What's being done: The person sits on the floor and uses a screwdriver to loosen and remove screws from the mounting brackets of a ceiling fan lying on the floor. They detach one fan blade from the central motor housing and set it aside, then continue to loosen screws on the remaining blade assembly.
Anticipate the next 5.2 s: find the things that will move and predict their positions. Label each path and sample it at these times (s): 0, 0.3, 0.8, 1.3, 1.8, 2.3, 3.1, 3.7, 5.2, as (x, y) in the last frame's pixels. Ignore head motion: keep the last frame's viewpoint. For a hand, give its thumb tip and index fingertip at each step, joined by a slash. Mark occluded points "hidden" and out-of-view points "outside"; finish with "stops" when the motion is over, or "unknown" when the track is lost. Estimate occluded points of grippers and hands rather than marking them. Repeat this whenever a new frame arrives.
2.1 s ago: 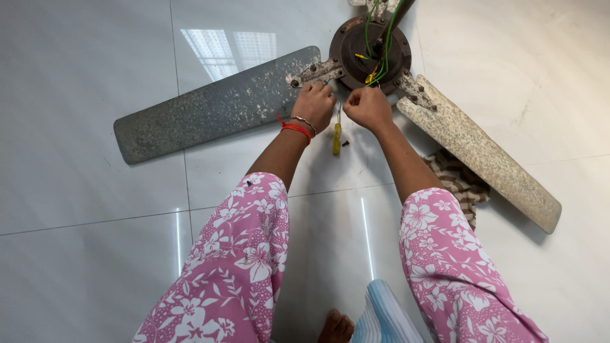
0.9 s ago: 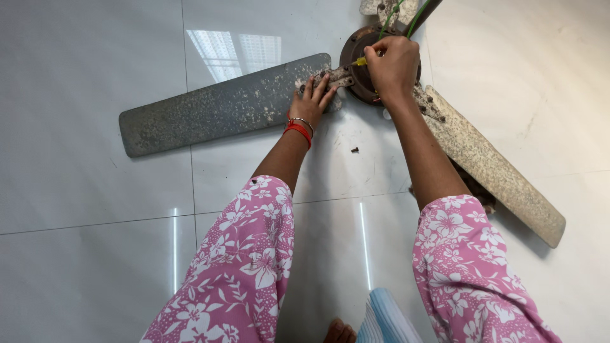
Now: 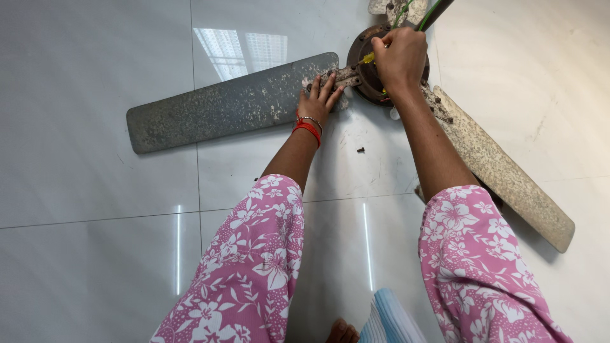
yellow-handled screwdriver: (369, 58) (370, 58) (368, 57) (368, 57) (368, 57) (372, 57) (363, 35) (370, 47) (365, 41)
right hand: (378, 39)/(382, 44) (378, 39)/(382, 43) (374, 36)/(380, 41) (369, 41)/(375, 38) (378, 48)/(377, 42) (387, 53)/(379, 49) (360, 38)/(367, 31) (368, 40)/(376, 41) (363, 51)/(373, 29)

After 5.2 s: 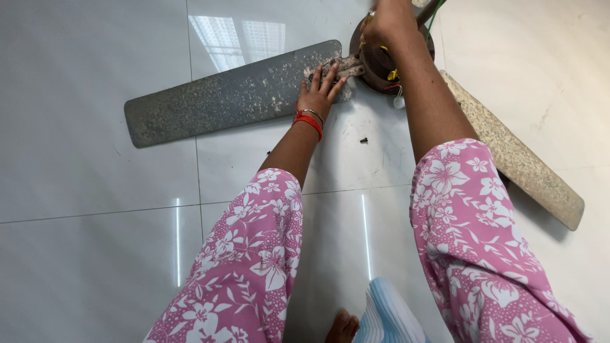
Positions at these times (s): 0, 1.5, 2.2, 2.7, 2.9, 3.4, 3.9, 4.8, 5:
yellow-handled screwdriver: (367, 29) (378, 48) (371, 55) (376, 49) (373, 49) (374, 52) (373, 47) (378, 48) (373, 46)
right hand: (365, 39)/(376, 16) (391, 49)/(382, 34) (361, 60)/(377, 55) (389, 42)/(391, 42) (384, 42)/(388, 42) (382, 45)/(389, 45) (383, 40)/(390, 34) (382, 43)/(392, 36) (382, 43)/(386, 38)

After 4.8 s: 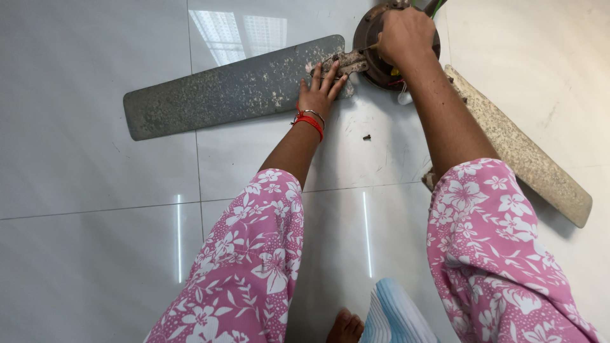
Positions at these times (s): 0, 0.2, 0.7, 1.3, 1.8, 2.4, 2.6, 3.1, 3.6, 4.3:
right hand: (382, 39)/(392, 33) (381, 40)/(385, 34) (373, 43)/(377, 36) (374, 49)/(383, 38) (383, 44)/(389, 41) (376, 41)/(370, 34) (379, 42)/(374, 39) (384, 39)/(392, 23) (381, 28)/(383, 28) (379, 43)/(371, 37)

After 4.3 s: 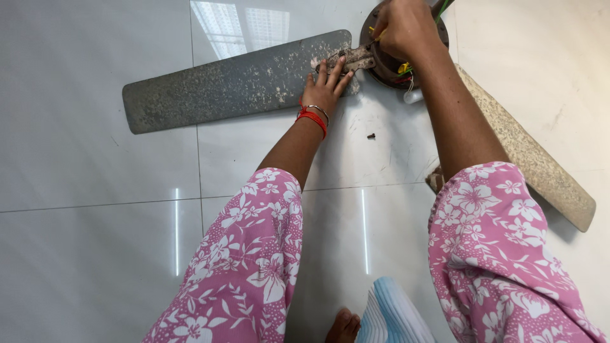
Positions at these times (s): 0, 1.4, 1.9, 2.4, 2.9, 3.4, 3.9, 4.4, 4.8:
yellow-handled screwdriver: (377, 39) (377, 43) (383, 49) (378, 44) (383, 46) (384, 46) (387, 44) stops
left hand: (318, 101)/(352, 72) (321, 104)/(351, 73) (322, 106)/(352, 75) (326, 113)/(351, 74) stops
right hand: (386, 38)/(377, 32) (387, 30)/(377, 24) (391, 48)/(391, 39) (381, 47)/(393, 41) (393, 39)/(406, 30) (394, 50)/(389, 41) (403, 45)/(404, 49) (409, 44)/(406, 50) (406, 40)/(406, 49)

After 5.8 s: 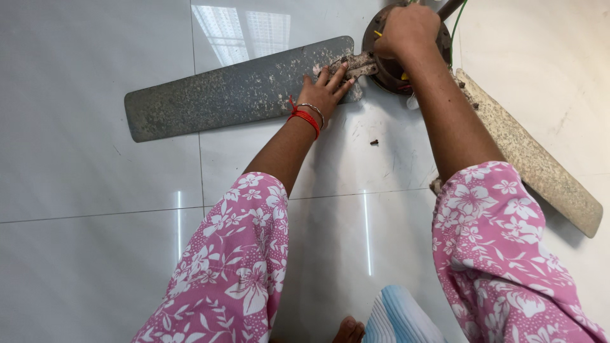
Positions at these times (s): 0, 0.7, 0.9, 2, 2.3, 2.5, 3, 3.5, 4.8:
right hand: (387, 43)/(400, 30) (393, 49)/(401, 37) (395, 52)/(393, 45) (391, 40)/(397, 39) (385, 41)/(395, 35) (387, 36)/(402, 29) (384, 35)/(403, 14) (393, 43)/(406, 32) (396, 51)/(404, 42)

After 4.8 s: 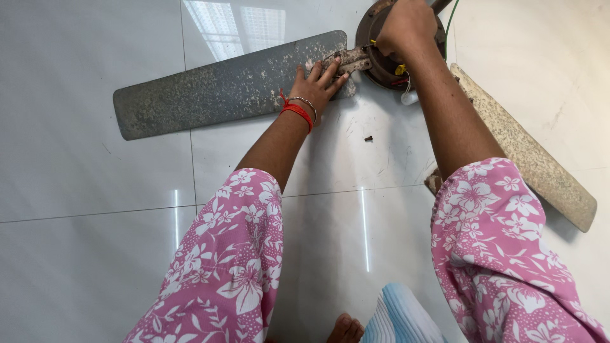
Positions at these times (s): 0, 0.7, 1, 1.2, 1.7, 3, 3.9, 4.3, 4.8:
yellow-handled screwdriver: (377, 43) (377, 48) (376, 50) (376, 52) (375, 129) (370, 141) stops
left hand: (313, 121)/(347, 76) (316, 122)/(347, 76) (315, 123)/(347, 76) (315, 121)/(348, 76) (323, 112)/(346, 76) (323, 96)/(343, 68) stops
right hand: (389, 46)/(397, 36) (377, 31)/(389, 20) (385, 38)/(398, 25) (386, 55)/(393, 48) (370, 127)/(369, 120) (356, 48)/(359, 44) (359, 46)/(358, 39) (360, 45)/(357, 40) (361, 49)/(360, 46)

